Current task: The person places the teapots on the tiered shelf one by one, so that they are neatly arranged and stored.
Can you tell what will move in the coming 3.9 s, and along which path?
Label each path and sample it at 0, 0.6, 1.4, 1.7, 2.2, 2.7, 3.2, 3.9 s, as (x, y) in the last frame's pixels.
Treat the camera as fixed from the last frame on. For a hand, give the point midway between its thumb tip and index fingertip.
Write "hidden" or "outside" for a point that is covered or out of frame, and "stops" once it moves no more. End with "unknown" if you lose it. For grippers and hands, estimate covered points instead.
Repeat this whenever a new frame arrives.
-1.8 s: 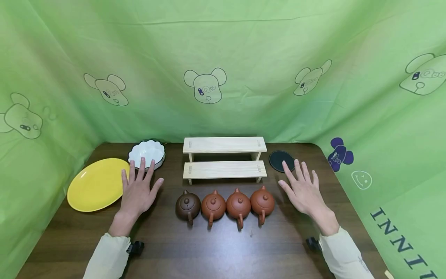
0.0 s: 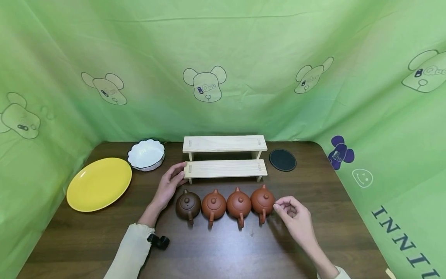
right hand: (279, 206) (269, 219) (263, 220) (264, 220) (262, 220) (265, 219) (268, 217) (271, 213)

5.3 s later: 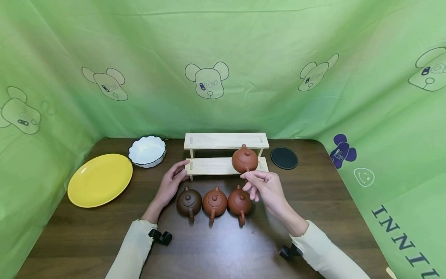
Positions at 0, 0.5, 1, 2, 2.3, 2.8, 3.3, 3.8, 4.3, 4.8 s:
red-brown clay teapot: (245, 160) (233, 149) (223, 141) (215, 135) stops
right hand: (247, 177) (233, 164) (221, 153) (211, 146) (210, 145) (210, 145) (210, 146) (210, 145) (211, 145) (214, 146)

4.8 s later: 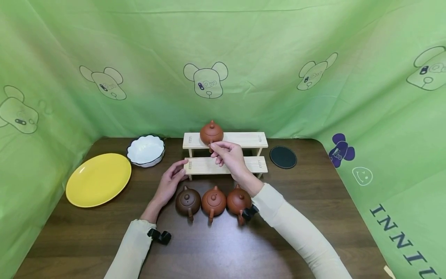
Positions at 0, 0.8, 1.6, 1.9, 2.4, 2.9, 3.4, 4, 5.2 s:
right hand: (213, 145) (223, 156) (239, 184) (244, 192) (251, 205) (250, 217) (244, 222) (239, 223) (241, 220)

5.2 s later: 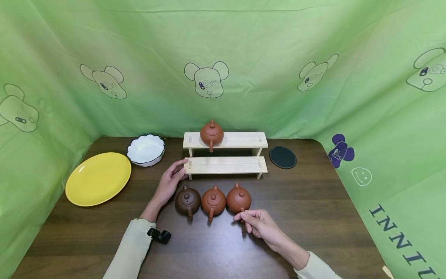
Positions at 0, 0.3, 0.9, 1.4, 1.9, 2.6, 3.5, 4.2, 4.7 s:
red-brown clay teapot: (238, 199) (241, 197) (247, 180) (249, 164) (247, 150) (246, 138) (243, 134) stops
right hand: (240, 219) (243, 217) (247, 200) (251, 181) (249, 165) (247, 149) (243, 145) (246, 145) (249, 147)

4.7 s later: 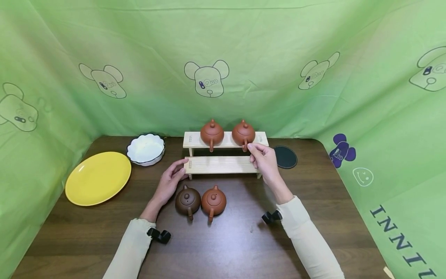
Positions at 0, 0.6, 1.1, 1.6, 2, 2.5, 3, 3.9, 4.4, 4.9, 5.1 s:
right hand: (250, 147) (255, 149) (256, 157) (254, 168) (246, 180) (237, 195) (227, 211) (216, 224) (213, 223) (213, 220) (215, 219)

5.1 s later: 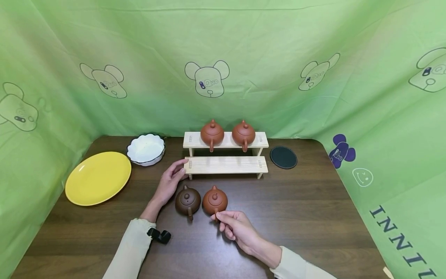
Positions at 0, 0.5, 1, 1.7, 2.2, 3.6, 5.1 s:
red-brown clay teapot: (215, 201) (216, 200) (218, 197) (218, 183) (217, 172) (213, 161) (214, 158)
right hand: (215, 219) (217, 217) (219, 213) (220, 199) (217, 187) (212, 173) (215, 169)

